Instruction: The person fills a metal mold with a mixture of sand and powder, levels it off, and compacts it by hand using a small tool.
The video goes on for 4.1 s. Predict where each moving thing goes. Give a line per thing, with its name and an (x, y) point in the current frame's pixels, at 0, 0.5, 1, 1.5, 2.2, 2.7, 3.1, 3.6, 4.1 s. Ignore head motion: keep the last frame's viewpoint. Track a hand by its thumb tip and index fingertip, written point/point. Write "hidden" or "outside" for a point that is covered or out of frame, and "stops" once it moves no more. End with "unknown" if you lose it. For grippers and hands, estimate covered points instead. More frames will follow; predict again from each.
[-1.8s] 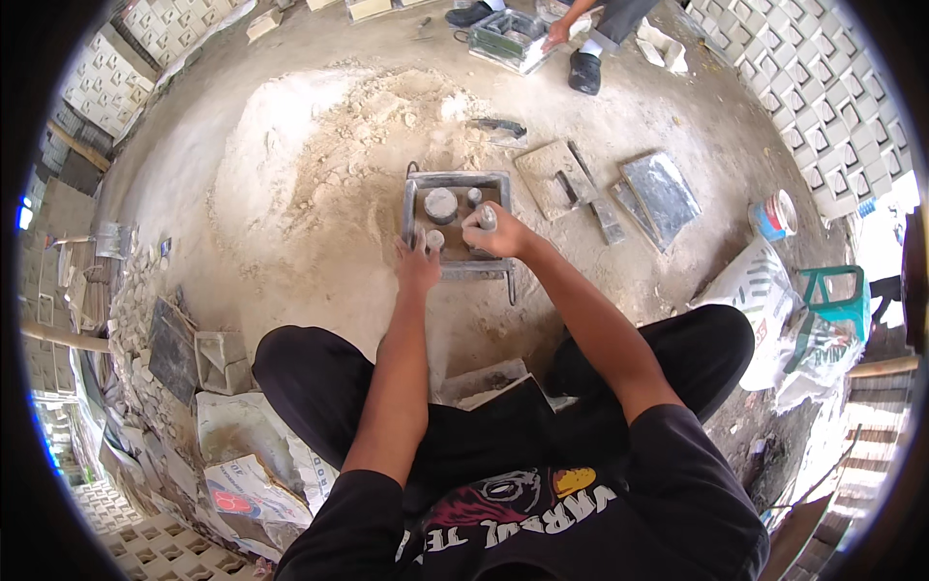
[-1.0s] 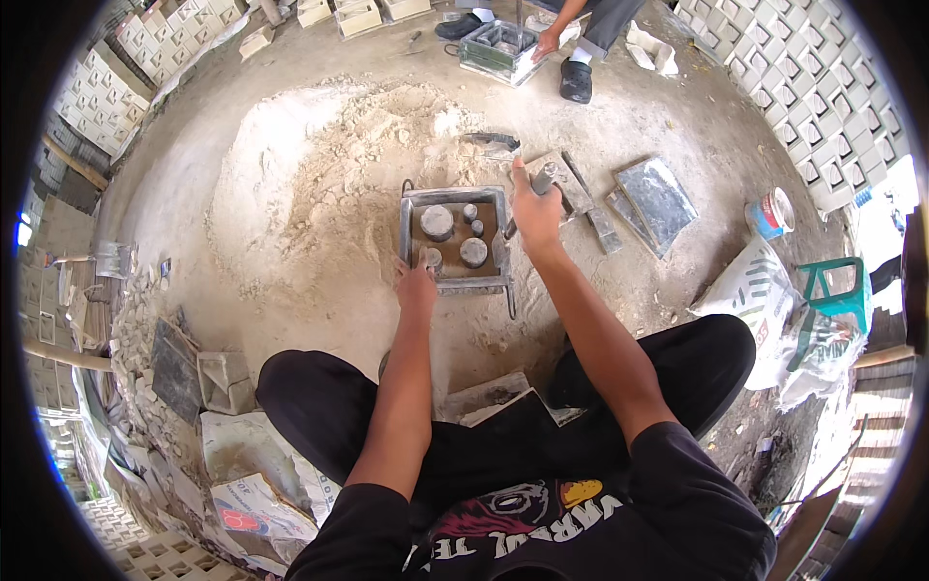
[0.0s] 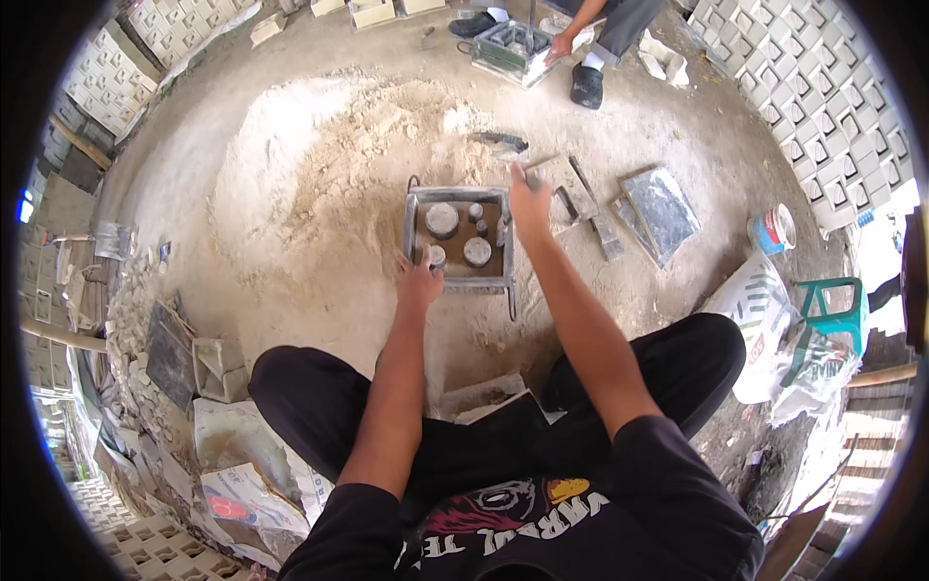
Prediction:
metal hand tamper: (518, 202) (521, 190) (521, 177) (521, 176) (525, 172) (522, 176) (522, 170) (524, 178) (524, 191)
left hand: (440, 269)/(426, 244) (447, 268)/(429, 243) (449, 265)/(431, 243) (461, 271)/(435, 239) (427, 230)/(408, 219) (421, 230)/(410, 238) (423, 228)/(413, 239) stops
right hand: (512, 168)/(508, 183) (522, 156)/(517, 178) (520, 138)/(517, 159) (521, 145)/(518, 163) (520, 135)/(516, 159) (512, 142)/(515, 169) (512, 138)/(514, 164) (513, 143)/(515, 167) (510, 160)/(517, 183)

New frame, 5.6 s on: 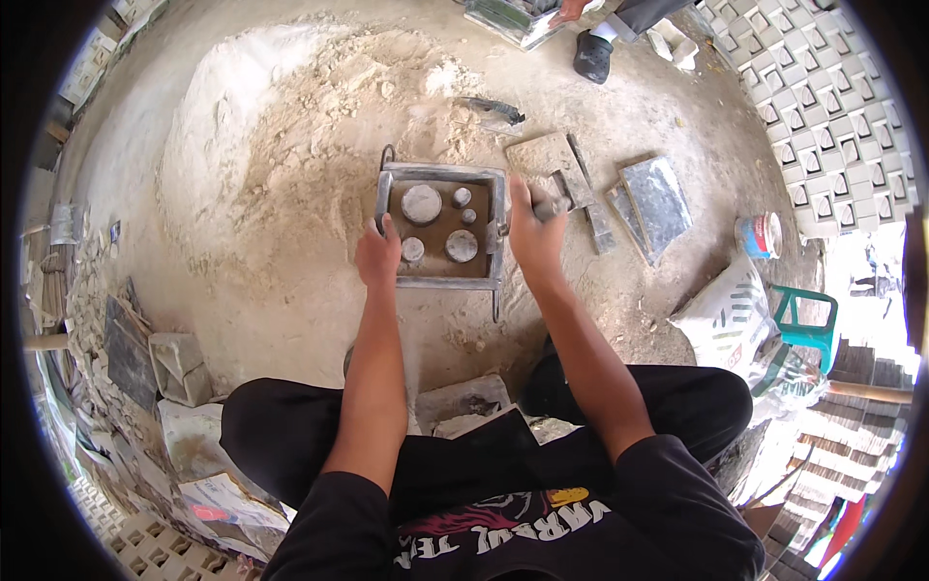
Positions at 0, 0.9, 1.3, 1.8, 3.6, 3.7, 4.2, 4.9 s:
metal hand tamper: (524, 221) (523, 247) (527, 244) (522, 246) (513, 260) (514, 249) (515, 239) (520, 242)
right hand: (514, 180)/(516, 217) (511, 210)/(516, 245) (524, 203)/(527, 240) (512, 211)/(519, 247) (507, 221)/(512, 257) (505, 212)/(512, 249) (513, 203)/(519, 234) (513, 213)/(519, 243)

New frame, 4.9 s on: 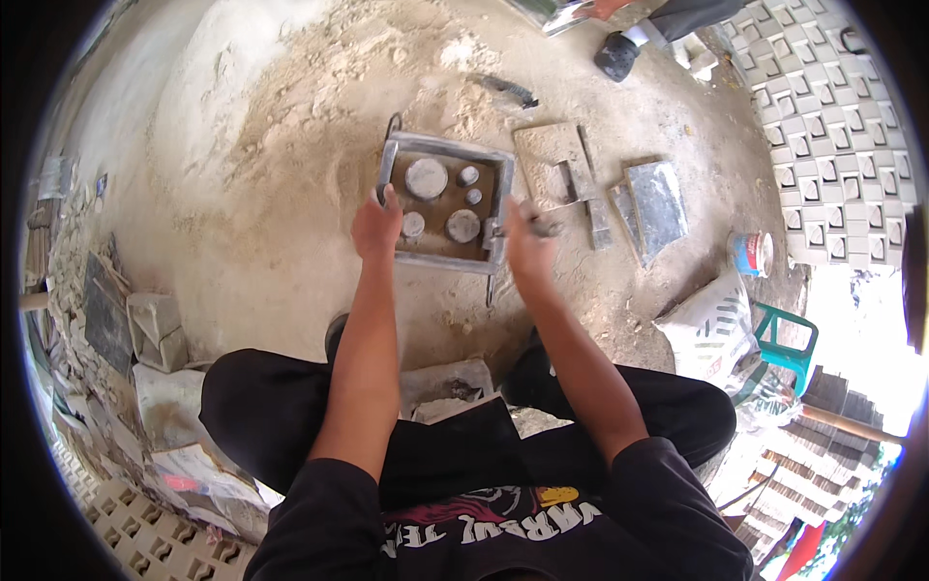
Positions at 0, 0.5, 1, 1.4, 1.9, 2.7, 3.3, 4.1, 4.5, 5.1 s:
metal hand tamper: (517, 229) (534, 213) (527, 186) (522, 176) (525, 155) (536, 176) (525, 167) (481, 136) (465, 121) (415, 111)
left hand: (393, 188)/(379, 198) (386, 191)/(374, 200) (385, 193)/(373, 205) (387, 191)/(374, 199) (390, 190)/(376, 199) (388, 193)/(374, 203) (390, 190)/(375, 200) (369, 191)/(373, 214) (380, 189)/(376, 220) (359, 193)/(371, 223)
right hand: (512, 198)/(516, 230) (529, 176)/(525, 205) (539, 147)/(539, 177) (542, 133)/(537, 166) (534, 110)/(529, 137) (540, 125)/(527, 152) (517, 134)/(516, 152) (468, 109)/(478, 133) (448, 106)/(456, 124) (384, 108)/(401, 128)

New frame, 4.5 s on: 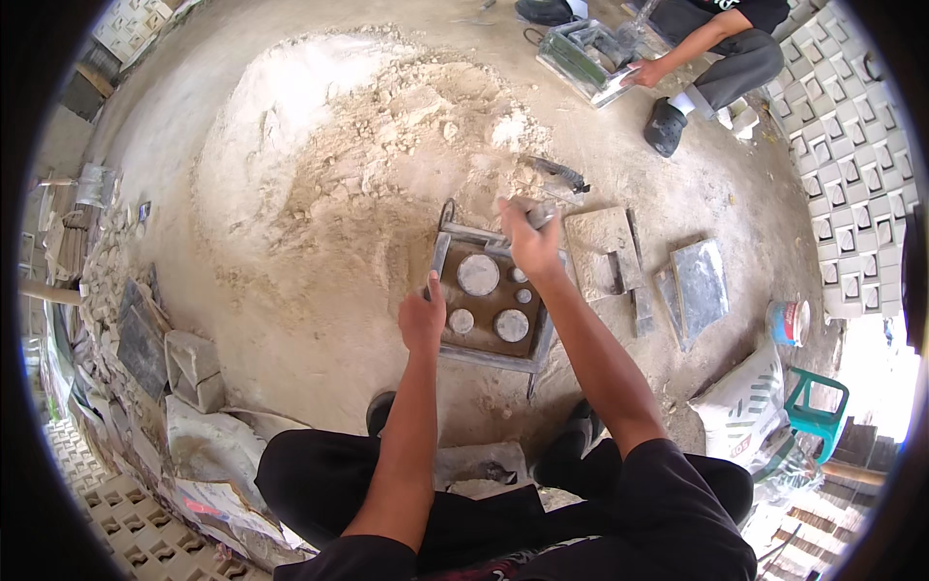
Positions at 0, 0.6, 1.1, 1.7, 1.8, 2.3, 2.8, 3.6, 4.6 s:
metal hand tamper: (524, 228) (474, 214) (476, 209) (461, 244) (457, 245) (470, 251) (449, 293) (540, 299) (539, 255)
left hand: (433, 276)/(428, 302) (412, 278)/(422, 305) (412, 278)/(421, 304) (409, 282)/(420, 301) (408, 281)/(421, 301) (431, 270)/(438, 292) (420, 277)/(415, 298) (444, 308)/(415, 285) (442, 305)/(422, 304)
right hand: (507, 210)/(515, 232) (442, 208)/(460, 231) (442, 205)/(453, 218) (433, 259)/(460, 259) (425, 247)/(456, 257) (448, 219)/(459, 239) (417, 274)/(426, 280) (541, 242)/(532, 258) (525, 235)/(535, 253)

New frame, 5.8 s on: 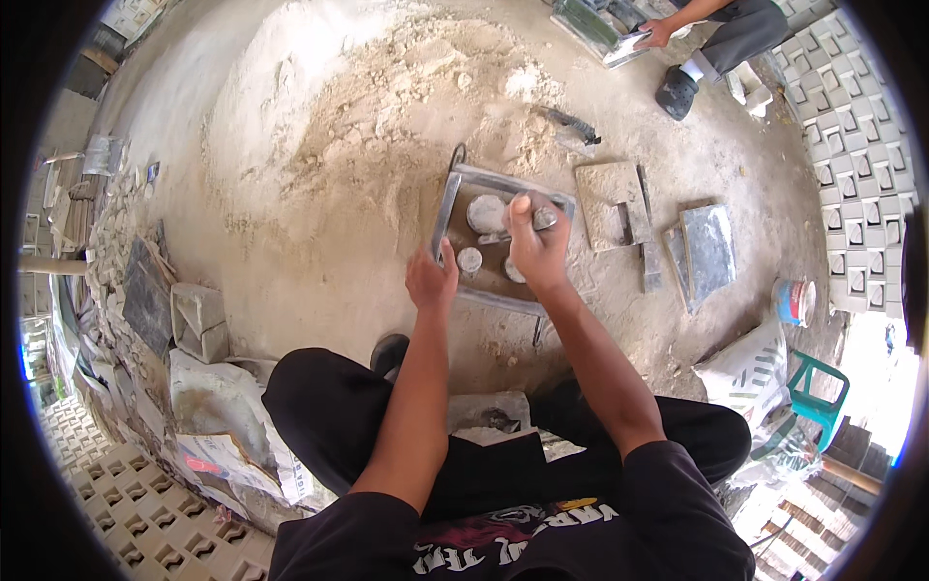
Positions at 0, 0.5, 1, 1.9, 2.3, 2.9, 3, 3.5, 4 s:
metal hand tamper: (521, 228) (513, 228) (537, 237) (531, 241) (525, 253) (516, 275) (522, 285) (557, 297) (630, 243)
left hand: (445, 242)/(430, 245) (446, 241)/(432, 245) (449, 239)/(434, 244) (446, 243)/(435, 245) (433, 235)/(445, 235) (423, 232)/(430, 233) (425, 234)/(429, 233) (450, 243)/(429, 233) (432, 208)/(421, 214)
right hand: (515, 197)/(515, 225) (508, 182)/(512, 224) (536, 209)/(538, 228) (513, 213)/(527, 237) (513, 222)/(514, 239) (509, 223)/(508, 260) (521, 240)/(518, 278) (564, 256)/(556, 284) (624, 174)/(622, 203)

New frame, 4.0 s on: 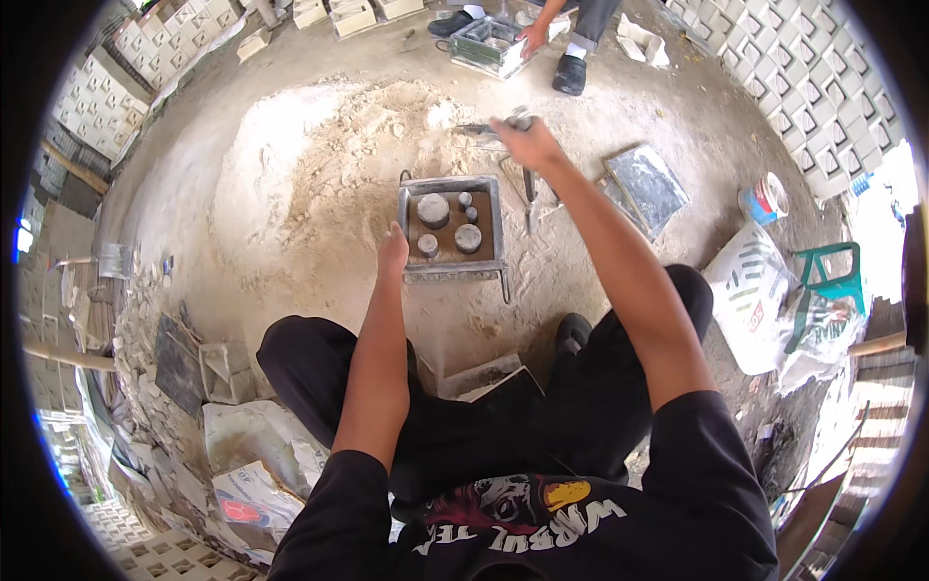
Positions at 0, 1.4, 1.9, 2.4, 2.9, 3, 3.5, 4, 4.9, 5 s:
metal hand tamper: (527, 171) (502, 229) (505, 230) (519, 220) (525, 222) (526, 224) (512, 204) (494, 206) (527, 223) (527, 223)
wooden float with handle: (536, 184) (536, 184) (536, 184) (536, 184) (536, 184) (536, 184) (536, 184) (536, 184) (548, 145) (529, 142)
left hand: (397, 220)/(394, 234) (380, 216)/(395, 225) (384, 220)/(400, 231) (434, 218)/(418, 210) (448, 214)/(429, 195) (448, 216)/(429, 196) (449, 197)/(427, 180) (447, 196)/(429, 189) (447, 195)/(426, 187) (440, 193)/(415, 183)
right hand: (496, 126)/(508, 147) (492, 233)/(504, 231) (497, 232)/(507, 227) (500, 215)/(514, 216) (510, 195)/(516, 190) (511, 198)/(517, 194) (489, 163)/(490, 162) (477, 177)/(480, 169) (536, 137)/(552, 143) (519, 133)/(533, 137)

